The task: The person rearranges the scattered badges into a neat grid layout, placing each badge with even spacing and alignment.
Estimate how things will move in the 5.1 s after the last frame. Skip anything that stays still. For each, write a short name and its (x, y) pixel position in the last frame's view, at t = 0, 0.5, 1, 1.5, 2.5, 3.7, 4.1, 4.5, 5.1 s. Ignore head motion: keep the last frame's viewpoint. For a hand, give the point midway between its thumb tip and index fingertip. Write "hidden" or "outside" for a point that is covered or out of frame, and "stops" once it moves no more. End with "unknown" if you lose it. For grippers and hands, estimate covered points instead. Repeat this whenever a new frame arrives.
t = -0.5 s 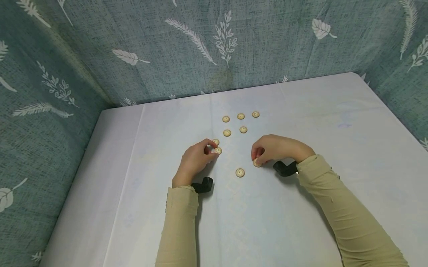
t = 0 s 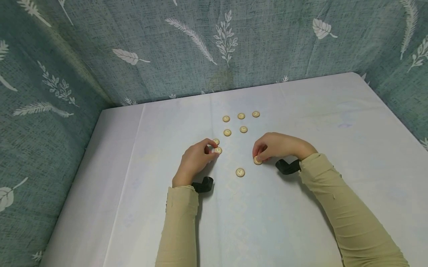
round cream badge: (257, 160) (257, 155) (258, 149) (259, 145) (259, 136) (259, 129) stops
right hand: (250, 159) (249, 153) (252, 147) (252, 143) (252, 136) (253, 128) (253, 128) (253, 127) (254, 124)

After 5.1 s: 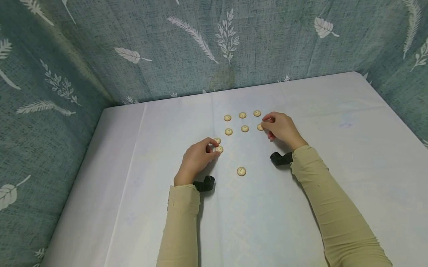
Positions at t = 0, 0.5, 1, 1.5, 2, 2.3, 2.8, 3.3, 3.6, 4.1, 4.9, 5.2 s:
right hand: (256, 123) (256, 121) (252, 126) (247, 134) (242, 139) (237, 143) (236, 149) (233, 155) (233, 154) (234, 162) (236, 169) (235, 168)

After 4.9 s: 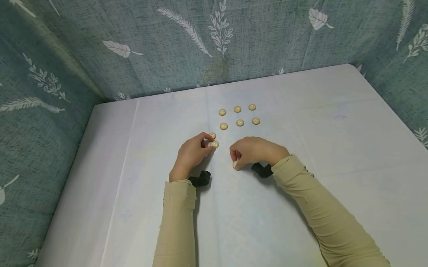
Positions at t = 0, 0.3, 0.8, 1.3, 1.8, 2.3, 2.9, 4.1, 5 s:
round cream badge: (236, 165) (235, 163) (233, 160) (237, 157) (242, 152) (252, 146) (261, 140) (259, 134) (258, 137)
right hand: (231, 164) (230, 163) (229, 161) (231, 157) (235, 152) (245, 147) (253, 140) (252, 134) (251, 137)

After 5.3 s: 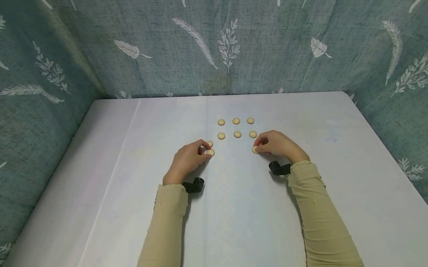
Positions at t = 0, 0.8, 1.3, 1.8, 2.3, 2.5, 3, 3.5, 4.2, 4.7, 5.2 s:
right hand: (249, 149) (248, 148) (248, 145) (247, 143) (247, 150) (247, 150) (249, 150) (249, 149) (245, 139) (223, 144) (211, 147)

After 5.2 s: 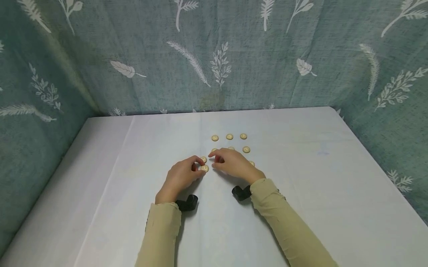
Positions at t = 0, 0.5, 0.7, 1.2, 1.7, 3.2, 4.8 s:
round cream badge: (203, 159) (203, 159) (204, 159) (209, 162) (212, 165) (239, 156) (234, 163)
right hand: (205, 161) (199, 159) (199, 160) (203, 161) (206, 164) (232, 155) (228, 163)

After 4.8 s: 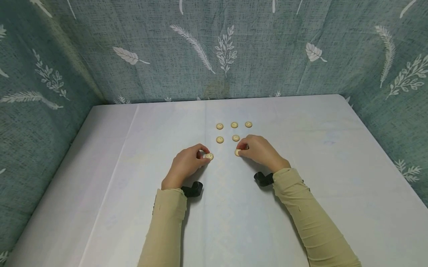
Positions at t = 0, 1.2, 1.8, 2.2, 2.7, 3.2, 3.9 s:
round cream badge: hidden (210, 157) (210, 156) (211, 156) (215, 155) (218, 155) (220, 154)

